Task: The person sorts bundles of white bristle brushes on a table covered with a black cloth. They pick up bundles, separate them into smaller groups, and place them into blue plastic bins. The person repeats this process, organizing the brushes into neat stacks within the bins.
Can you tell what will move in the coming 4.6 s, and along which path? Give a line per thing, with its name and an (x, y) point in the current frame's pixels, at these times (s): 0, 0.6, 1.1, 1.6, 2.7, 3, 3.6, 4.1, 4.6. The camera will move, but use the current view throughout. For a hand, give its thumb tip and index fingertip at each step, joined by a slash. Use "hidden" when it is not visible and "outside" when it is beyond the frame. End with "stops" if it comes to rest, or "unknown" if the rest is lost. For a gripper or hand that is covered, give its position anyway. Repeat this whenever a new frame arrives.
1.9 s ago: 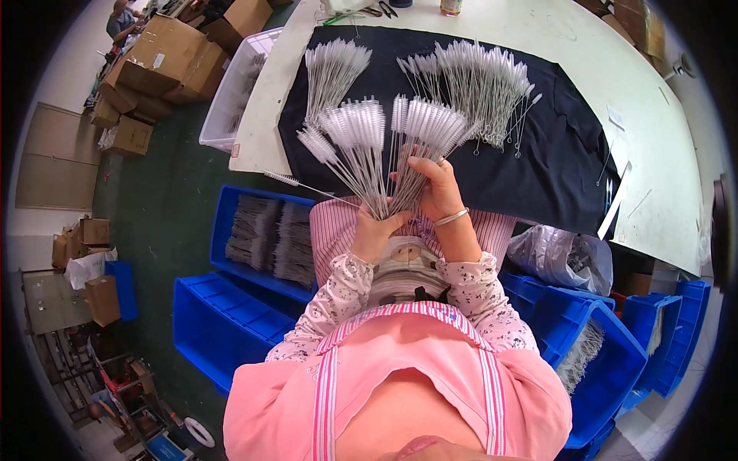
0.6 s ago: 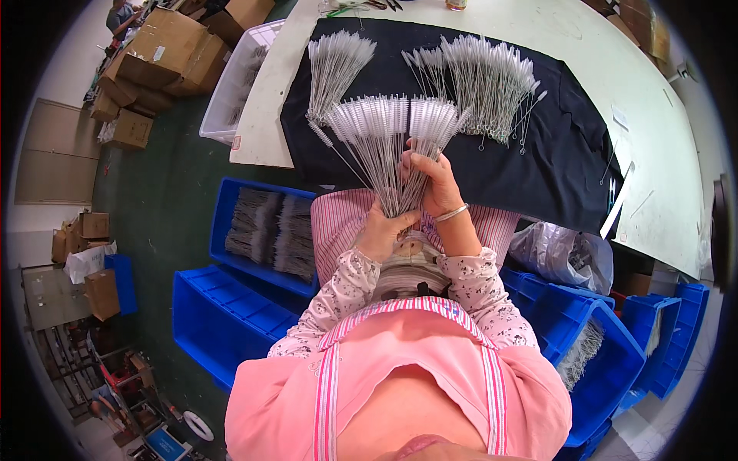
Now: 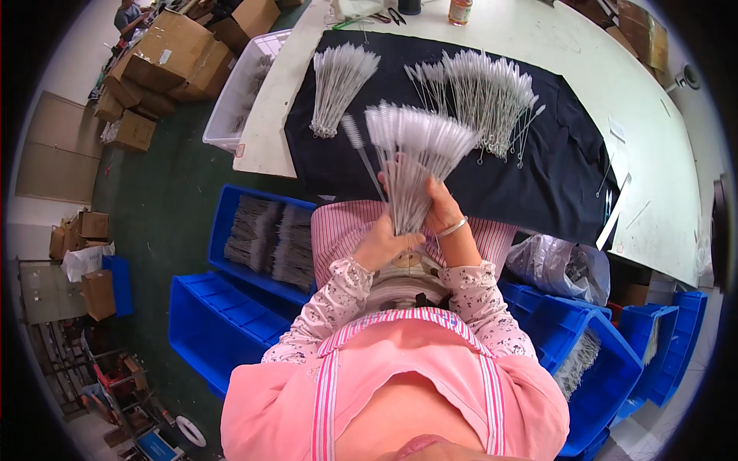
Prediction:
bundle of white bristle brushes: (413, 159) (435, 159) (458, 161) (443, 162) (380, 139) (373, 138) (333, 126) (348, 112) (349, 122)
small bundle of white bristle brushes: (339, 84) (339, 84) (341, 76) (330, 68) hidden hidden hidden hidden hidden
left hand: (422, 235)/(412, 201) (413, 220)/(400, 201) (348, 109)/(316, 84) (321, 102)/(313, 99) (395, 195)/(395, 165) (401, 199)/(399, 168) (379, 97)/(384, 95) (337, 69)/(347, 48) (337, 82)/(349, 69)
right hand: (427, 176)/(403, 159) (414, 169)/(412, 154) (433, 172)/(433, 161) (423, 167)/(424, 169) (401, 137)/(391, 140) (393, 150)/(389, 133) (354, 130)/(356, 106) (319, 65)/(325, 68) (324, 87)/(334, 87)

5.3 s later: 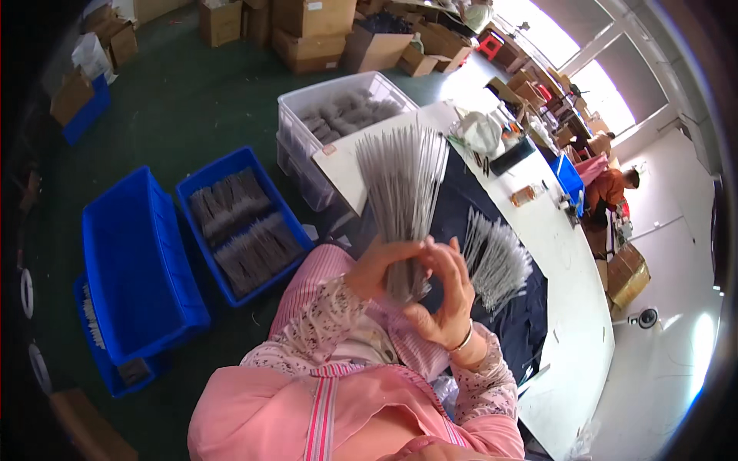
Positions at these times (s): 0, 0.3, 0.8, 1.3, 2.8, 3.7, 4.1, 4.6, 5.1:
bundle of white bristle brushes: (402, 202) (362, 233) (366, 284) (356, 275) (251, 183) (249, 183) hidden hidden hidden
left hand: (414, 252)/(428, 240) (371, 286)/(380, 274) (356, 328)/(391, 318) (361, 331)/(383, 309) (266, 193)/(241, 186) (260, 195)/(239, 193) (260, 263)/(246, 266) (271, 197)/(262, 190) (480, 236)/(452, 235)
right hand: (399, 307)/(433, 246) (408, 247)/(404, 235) (399, 247)/(379, 222) (357, 248)/(358, 215) (316, 184)/(325, 168) (315, 181)/(326, 167) (300, 172)/(314, 169) (400, 247)/(401, 245) (510, 288)/(504, 293)

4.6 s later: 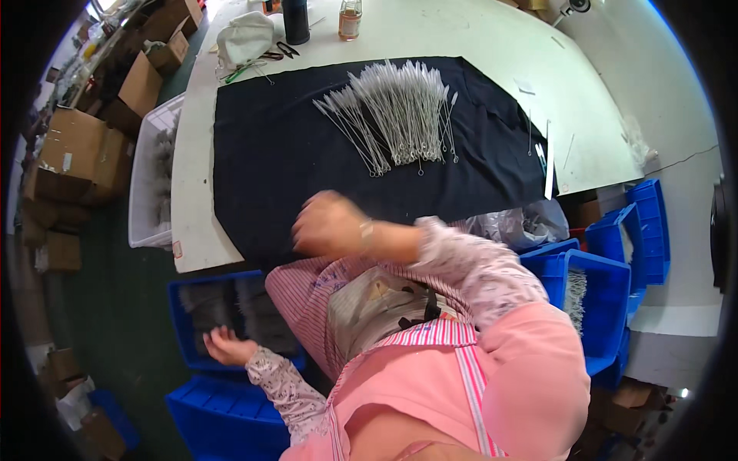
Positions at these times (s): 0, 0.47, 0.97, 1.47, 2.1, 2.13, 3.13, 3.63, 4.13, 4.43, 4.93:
large bundle of white bristle brushes: (398, 112) (397, 110) (388, 106) (389, 106) (377, 100) (379, 98) (378, 92) (306, 64) (369, 183) (359, 175) (337, 149)
small bundle of white bristle brushes: hidden hidden hidden hidden (450, 102) (450, 102) (442, 105) (434, 106) (441, 111) stops
left hand: (215, 328)/(207, 329) (354, 127)/(337, 148) (382, 126)/(362, 127) (379, 119)/(373, 122) (397, 104)/(399, 107) (398, 104)/(401, 106) (386, 110)/(384, 112) (310, 85)/(305, 82) (383, 218)/(381, 221) (340, 211)/(356, 227) (374, 160)/(357, 137)
right hand: (311, 241)/(309, 239) (441, 113)/(441, 121) (402, 123)/(421, 130) (404, 123)/(410, 126) (430, 108)/(427, 113) (433, 109)/(429, 113) (428, 130)/(427, 122) (427, 127)/(438, 121) (376, 205)/(345, 182) (354, 198)/(343, 190) (330, 142)/(319, 117)

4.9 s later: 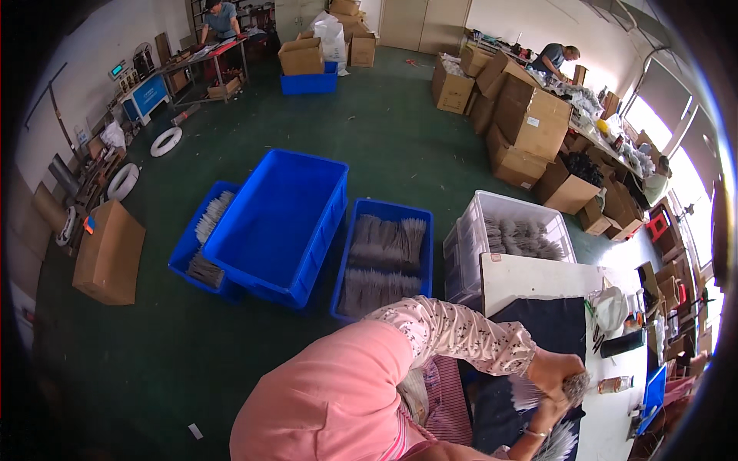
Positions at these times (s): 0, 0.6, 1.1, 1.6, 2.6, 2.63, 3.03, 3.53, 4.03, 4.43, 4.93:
large bundle of white bristle brushes: (553, 390) (545, 381) (543, 378) (504, 401) (509, 393) (508, 392) (509, 387) (508, 380) (507, 382) (506, 382) (501, 385)
left hand: (563, 409)/(573, 400) (564, 390)/(576, 381) (545, 389)/(556, 380) (439, 431)/(443, 437) (450, 418)/(461, 416) (450, 418)/(461, 415) (449, 418)/(464, 412) (451, 413)/(463, 402) (459, 412)/(470, 402) (453, 410)/(467, 399) (447, 409)/(465, 391)
right hand: (556, 385)/(567, 377) (575, 350)/(572, 343) (585, 376)/(580, 366) (494, 411)/(494, 394) (515, 417)/(517, 401) (515, 416)/(517, 402) (518, 414)/(510, 412) (518, 410)/(512, 404) (507, 401)/(511, 397) stops

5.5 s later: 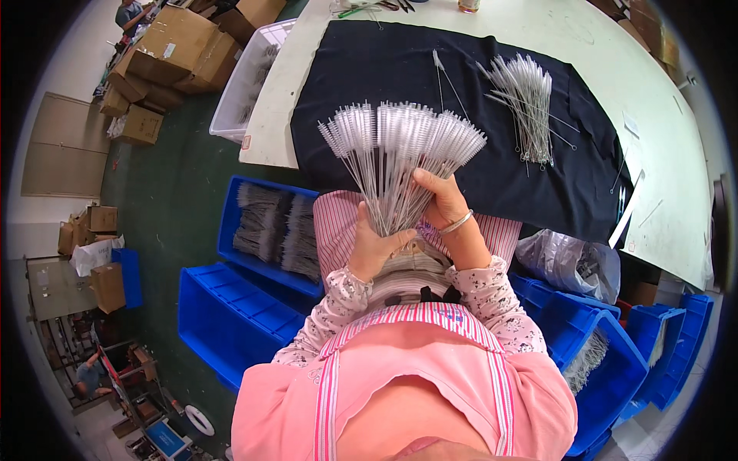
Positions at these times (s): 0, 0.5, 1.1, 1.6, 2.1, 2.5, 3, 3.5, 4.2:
large bundle of white bristle brushes: (397, 159) (395, 160) (395, 160) (417, 171) (408, 147) (346, 88) (342, 94) (341, 104) (341, 104)
left hand: (412, 231)/(394, 203) (416, 229)/(401, 205) (418, 231)/(403, 212) (424, 256)/(420, 235) (415, 224)/(387, 192) (346, 130)/(318, 115) (354, 136)/(313, 119) (378, 224)/(368, 220) (378, 249)/(375, 250)
right hand: (418, 172)/(411, 157) (428, 169)/(406, 153) (433, 163)/(408, 159) (424, 188)/(388, 167) (380, 171)/(378, 149) (393, 259)/(391, 256) (387, 280)/(385, 275) (374, 267)/(370, 264) (375, 274)/(374, 270)

